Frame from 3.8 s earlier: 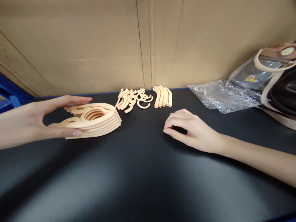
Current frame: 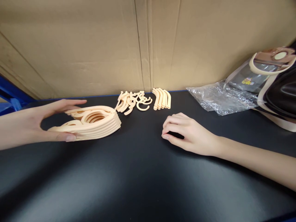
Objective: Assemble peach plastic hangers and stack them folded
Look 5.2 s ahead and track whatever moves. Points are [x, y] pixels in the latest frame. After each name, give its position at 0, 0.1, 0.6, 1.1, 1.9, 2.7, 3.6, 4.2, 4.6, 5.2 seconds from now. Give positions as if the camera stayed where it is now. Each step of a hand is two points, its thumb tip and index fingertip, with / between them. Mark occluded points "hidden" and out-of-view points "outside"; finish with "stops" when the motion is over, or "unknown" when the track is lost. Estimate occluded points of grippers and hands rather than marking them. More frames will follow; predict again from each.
peach S-shaped hanger end piece: hidden hidden hidden hidden [114, 98] [158, 139] [146, 139] stops
peach S-shaped hanger end piece: hidden hidden hidden hidden hidden hidden hidden [127, 101] [133, 94] [151, 132]
left hand: [80, 128]/[82, 103] [77, 131]/[82, 100] [149, 188]/[160, 152] [139, 175]/[151, 152] [138, 173]/[149, 153] [138, 164]/[143, 158] [133, 157]/[134, 161] [132, 158]/[133, 162] [130, 156]/[140, 156] [129, 151]/[134, 154]
right hand: [165, 137]/[166, 139] [165, 137]/[166, 140] [163, 137]/[163, 139] [144, 118]/[143, 118] [112, 96]/[117, 101] [167, 143]/[164, 144] [137, 107]/[135, 108] [128, 102]/[132, 105] [131, 91]/[137, 93] [143, 161]/[145, 162]

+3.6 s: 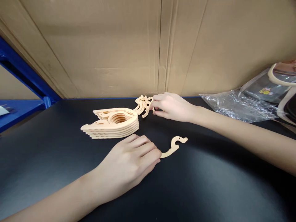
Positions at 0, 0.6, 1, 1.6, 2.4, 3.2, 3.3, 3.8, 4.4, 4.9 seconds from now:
peach S-shaped hanger end piece: hidden [145, 104] [156, 98] [172, 135] [171, 140] [171, 140] [171, 140] [177, 148] [172, 147] [172, 143]
peach plastic hanger hook: hidden hidden hidden hidden [166, 106] [161, 98] [165, 102] [195, 126] [190, 127] [190, 127]
left hand: [157, 157]/[157, 161] [156, 158]/[156, 162] [155, 156]/[163, 157] [154, 151]/[157, 155] [160, 158]/[167, 154] [156, 153]/[166, 153] [156, 153]/[165, 153] [155, 151]/[166, 151] [158, 154]/[161, 156] [159, 154]/[167, 150]
right hand: [155, 110]/[153, 111] [147, 104]/[149, 108] [156, 96]/[159, 97] [165, 162]/[166, 164] [167, 104]/[168, 105] [166, 99]/[166, 102] [172, 103]/[173, 107] [202, 128]/[204, 132] [187, 154]/[193, 147] [184, 140]/[182, 131]

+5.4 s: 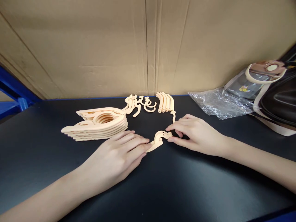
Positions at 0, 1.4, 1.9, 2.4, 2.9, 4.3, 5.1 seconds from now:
curved peach hanger arm: [172, 102] [172, 102] [173, 102] [175, 102] [179, 101] [183, 101] [161, 115]
curved peach hanger arm: [169, 102] [169, 102] [170, 102] [172, 102] [176, 101] [181, 99] [160, 112]
right hand: [170, 138]/[168, 134] [171, 102]/[167, 104] [172, 101]/[169, 102] [174, 100]/[173, 100] [175, 102]/[177, 99] [180, 102]/[183, 105] [166, 117]/[168, 116]

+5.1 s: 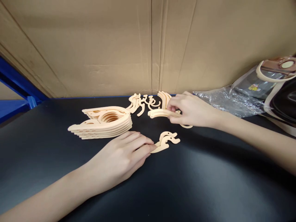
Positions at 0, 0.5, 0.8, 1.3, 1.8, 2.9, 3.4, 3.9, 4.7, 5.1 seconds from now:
peach S-shaped hanger end piece: [161, 139] [161, 144] [163, 149] [164, 155] [164, 155] [164, 155] [164, 155] [164, 155] hidden hidden
peach S-shaped hanger end piece: [164, 144] [164, 151] [165, 155] [167, 160] stops
peach plastic hanger hook: [184, 126] [184, 126] [184, 126] [192, 119] [191, 120] [194, 114] [197, 116] [192, 122] [190, 136] [190, 135]
curved peach hanger arm: [166, 115] [164, 130] [168, 132] [168, 132] [169, 138] [170, 162] [150, 164] [155, 150] [146, 149] [148, 147]
curved peach hanger arm: [165, 111] [164, 127] [166, 129] stops
left hand: [148, 152]/[156, 149] [152, 159]/[157, 159] [152, 163]/[159, 163] unknown
right hand: [171, 117]/[173, 116] [165, 132]/[172, 130] [169, 122]/[172, 118] [189, 128]/[188, 129] [190, 121]/[185, 121] [188, 119]/[185, 119] [190, 121]/[183, 121] [187, 132]/[178, 131] [186, 151]/[177, 153] [186, 150]/[177, 150]

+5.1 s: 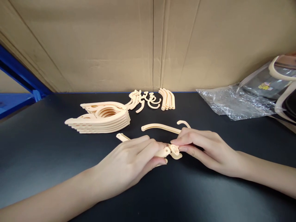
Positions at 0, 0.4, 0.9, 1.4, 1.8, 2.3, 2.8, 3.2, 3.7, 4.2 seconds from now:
peach plastic hanger hook: [184, 134] [182, 134] [183, 133] [181, 136] [181, 137] [181, 139] [183, 138] [184, 139] [183, 133] [166, 127]
curved peach hanger arm: [142, 145] [143, 142] [141, 145] [142, 145] [142, 145] [142, 145] [141, 145] [141, 147] [134, 151] [130, 156]
left hand: [163, 157]/[163, 157] [163, 157]/[165, 152] [164, 158]/[168, 149] [163, 160]/[167, 156] [162, 161]/[175, 150] [161, 161]/[174, 156] [162, 161]/[172, 152] [162, 161]/[174, 154] [164, 155]/[166, 150] [160, 150]/[161, 148]
right hand: [182, 150]/[172, 149] [180, 149]/[173, 149] [183, 149]/[174, 148] [182, 153]/[173, 152] [183, 155]/[176, 158] [182, 155]/[176, 162] [181, 154]/[176, 160] [182, 153]/[178, 162] [185, 150]/[173, 150] [178, 131]/[172, 127]

